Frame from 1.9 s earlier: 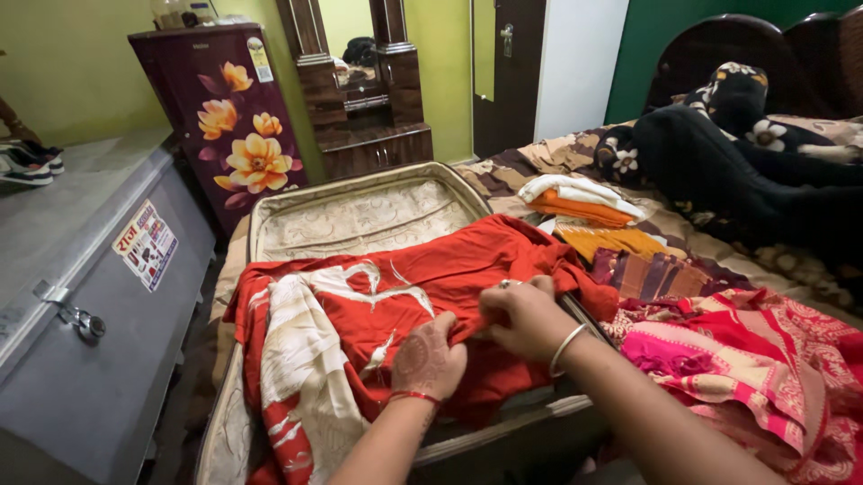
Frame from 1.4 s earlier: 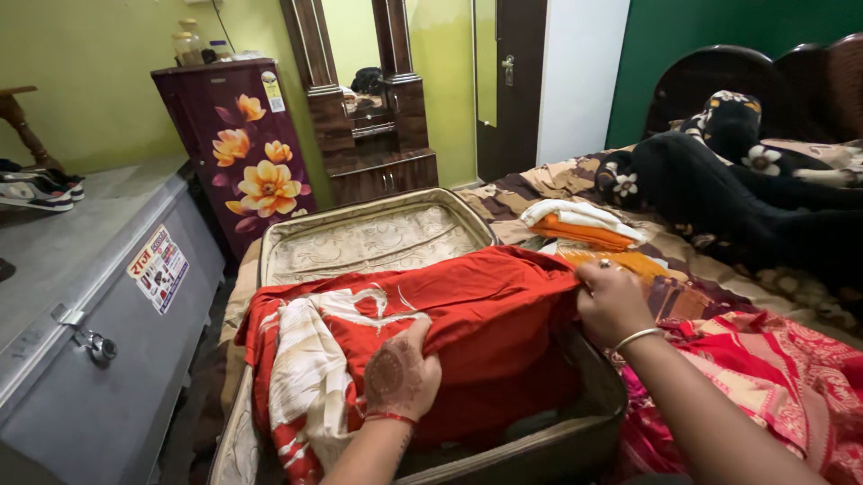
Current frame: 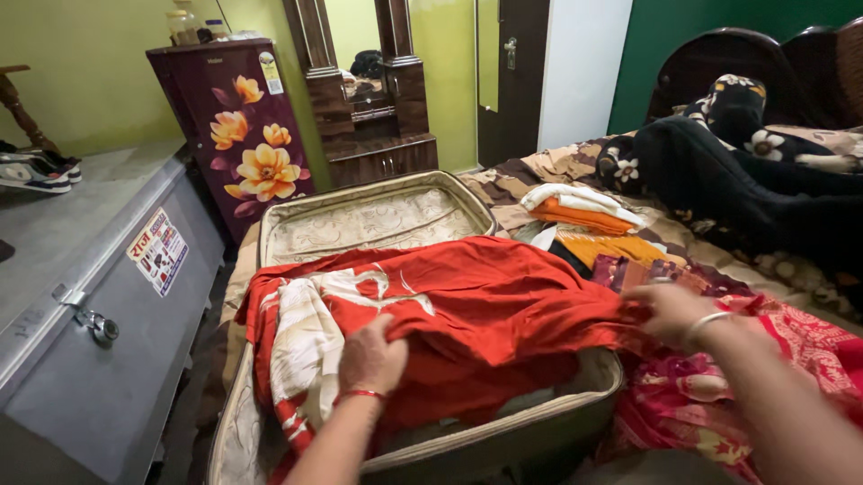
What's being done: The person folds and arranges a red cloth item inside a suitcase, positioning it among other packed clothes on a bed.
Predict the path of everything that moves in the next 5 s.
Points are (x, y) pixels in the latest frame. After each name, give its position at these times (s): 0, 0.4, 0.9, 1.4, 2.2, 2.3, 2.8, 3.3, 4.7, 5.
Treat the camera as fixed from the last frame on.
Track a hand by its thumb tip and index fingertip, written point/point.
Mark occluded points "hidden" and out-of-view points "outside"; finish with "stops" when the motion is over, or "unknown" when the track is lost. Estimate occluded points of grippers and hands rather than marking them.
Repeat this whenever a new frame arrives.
left hand: (398, 336)/(394, 315) (423, 347)/(417, 315) (316, 356)/(318, 329) (330, 358)/(312, 352) (354, 353)/(353, 325) (347, 350)/(343, 328) (436, 383)/(444, 354) (409, 398)/(420, 376) (461, 372)/(448, 345) (452, 369)/(449, 354)
right hand: (633, 333)/(618, 301) (467, 334)/(457, 322) (557, 276)/(553, 265) (501, 304)/(504, 302) (509, 348)/(506, 326) (527, 342)/(526, 320) (456, 397)/(449, 372) (533, 362)/(546, 333) (467, 352)/(456, 332) (477, 351)/(471, 327)

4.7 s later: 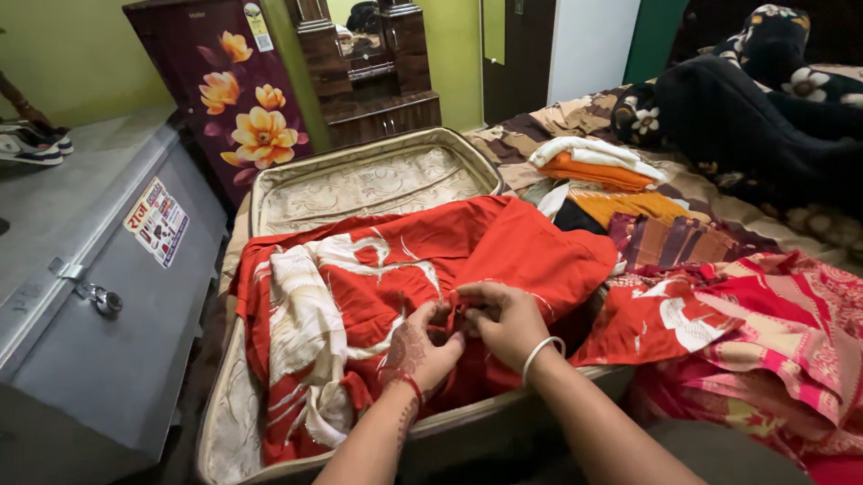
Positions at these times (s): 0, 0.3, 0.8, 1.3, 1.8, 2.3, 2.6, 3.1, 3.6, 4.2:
left hand: (462, 334)/(448, 307) (453, 332)/(449, 317) (439, 316)/(427, 317) (417, 305)/(408, 304) (426, 321)/(408, 300) (410, 310)/(400, 300) (483, 326)/(465, 279) (472, 290)/(462, 286) (470, 345)/(455, 321) (477, 325)/(476, 312)
right hand: (468, 314)/(456, 293) (479, 313)/(472, 288) (495, 303)/(493, 284) (518, 289)/(509, 272) (506, 290)/(498, 269) (507, 298)/(505, 289) (494, 292)/(501, 293) (485, 303)/(482, 286) (504, 282)/(509, 277) (488, 298)/(490, 291)

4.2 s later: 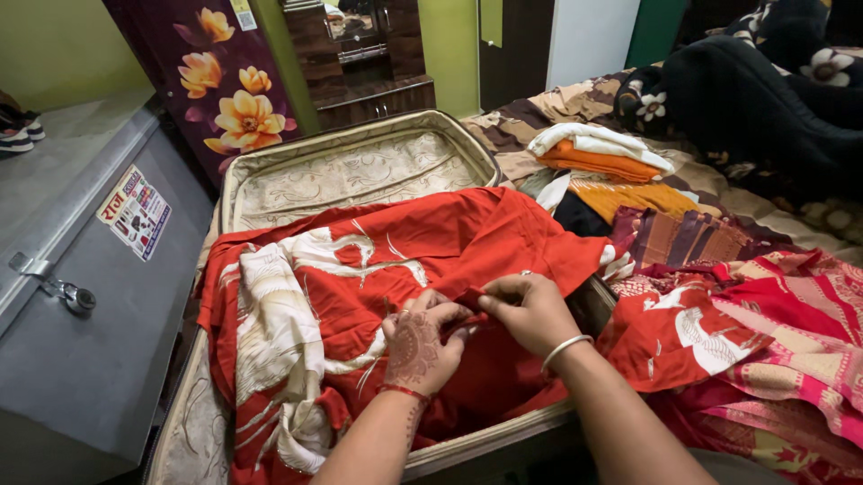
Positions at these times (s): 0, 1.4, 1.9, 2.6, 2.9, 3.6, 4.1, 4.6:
left hand: (470, 334)/(469, 319) (457, 324)/(453, 315) (452, 332)/(453, 323) (459, 339)/(463, 312) (460, 339)/(457, 328) (462, 346)/(463, 336) (460, 339)/(458, 328) (449, 329)/(447, 316)
right hand: (483, 303)/(485, 295) (479, 307)/(474, 297) (490, 311)/(492, 301) (488, 324)/(488, 319) (486, 333)/(484, 328) (488, 339)/(467, 302) (489, 327)/(472, 311) (486, 312)/(481, 307)

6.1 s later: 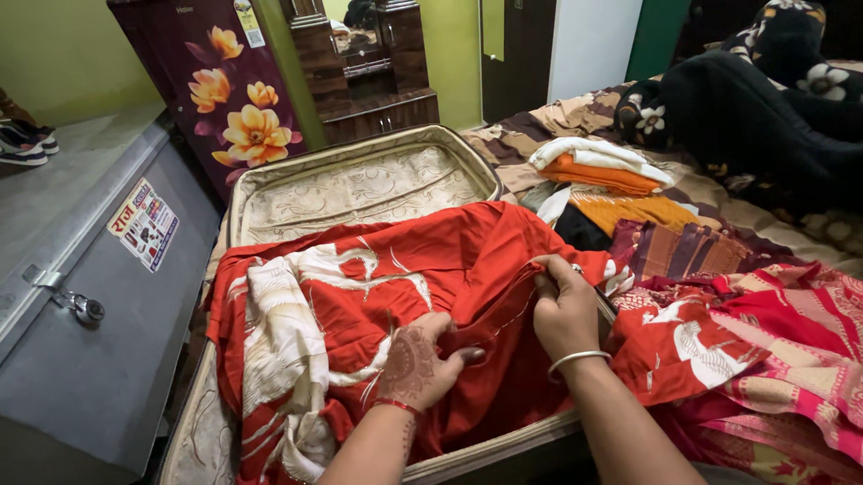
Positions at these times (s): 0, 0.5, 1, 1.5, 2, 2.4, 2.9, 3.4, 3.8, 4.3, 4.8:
red garment with white print: (411, 304) (412, 305) (424, 310) (417, 323) (412, 320) (408, 319) (413, 320) stops
left hand: (476, 356)/(449, 340) (450, 333)/(434, 307) (456, 343)/(426, 268) (399, 298)/(387, 294) (359, 313)/(355, 299) (356, 318)/(352, 306) (369, 323)/(357, 306) (376, 344)/(382, 319) (389, 357)/(377, 340) (370, 331)/(350, 315) (386, 311)/(372, 294)
right hand: (539, 277)/(534, 264) (544, 270)/(541, 258) (494, 298)/(488, 279) (503, 320)/(511, 308) (502, 331)/(504, 320) (515, 314)/(508, 312) (524, 305)/(522, 302) (534, 303)/(532, 300) (535, 304)/(534, 300) (534, 299)/(534, 297) (462, 308)/(463, 298)

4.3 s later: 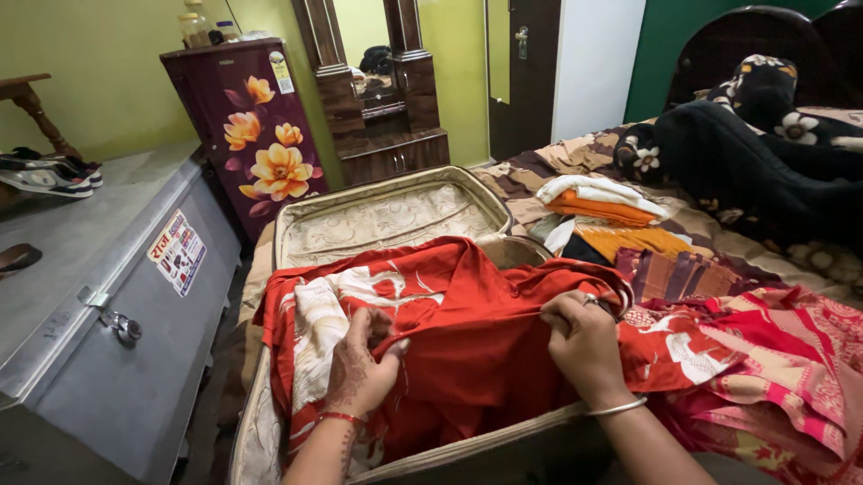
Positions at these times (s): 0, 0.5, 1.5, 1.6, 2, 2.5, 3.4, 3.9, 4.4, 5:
red garment with white print: (448, 337) (443, 336) (422, 343) (421, 341) (416, 343) stops
left hand: (404, 340)/(387, 326) (417, 324)/(404, 310) (371, 320)/(362, 315) (370, 322)/(362, 319) (375, 324)/(365, 321) (395, 337)/(389, 323) (381, 352)/(377, 339) (372, 355)/(368, 335) (371, 347)/(367, 336) (365, 353)/(361, 338)
right hand: (547, 314)/(547, 312) (486, 319)/(487, 310) (497, 386)/(493, 374) (504, 400)/(502, 377) (455, 368)/(461, 358) (416, 362)/(425, 345) (431, 377)/(430, 365) (438, 400)/(437, 384) (470, 356)/(483, 358) (542, 308)/(540, 296)

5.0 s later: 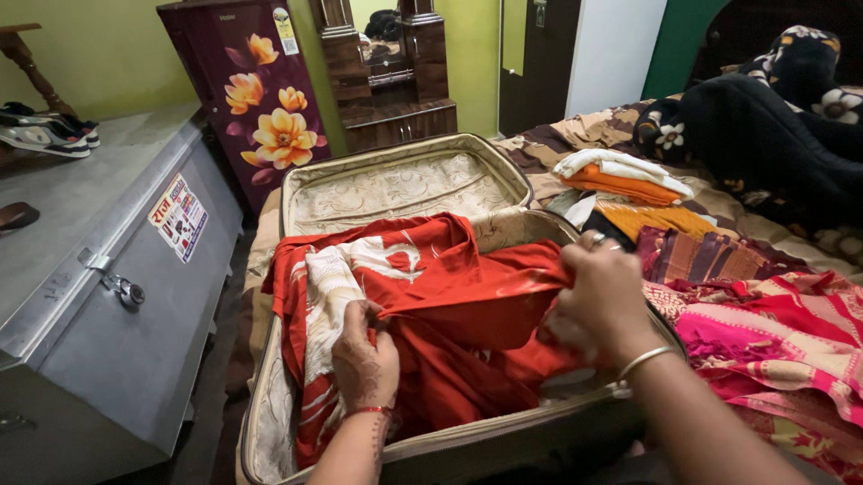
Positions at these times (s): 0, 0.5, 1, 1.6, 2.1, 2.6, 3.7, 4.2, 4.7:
red garment with white print: (429, 318) (424, 321) (427, 320) (431, 323) (431, 324) (449, 312) (431, 318) (433, 313) (427, 324)
left hand: (379, 327)/(375, 311) (368, 323)/(360, 314) (362, 323)/(355, 314) (366, 326)/(359, 315) (366, 324)/(356, 316) (365, 255)/(353, 254) (303, 240)/(289, 245) (341, 239)/(328, 243) (268, 298)/(258, 305)
right hand: (570, 285)/(567, 272) (535, 274)/(538, 263) (512, 386)/(516, 374) (535, 342)/(525, 340) (552, 323)/(546, 323) (585, 233)/(581, 232) (493, 345)/(482, 319) (442, 333)/(440, 316) (510, 324)/(514, 313)

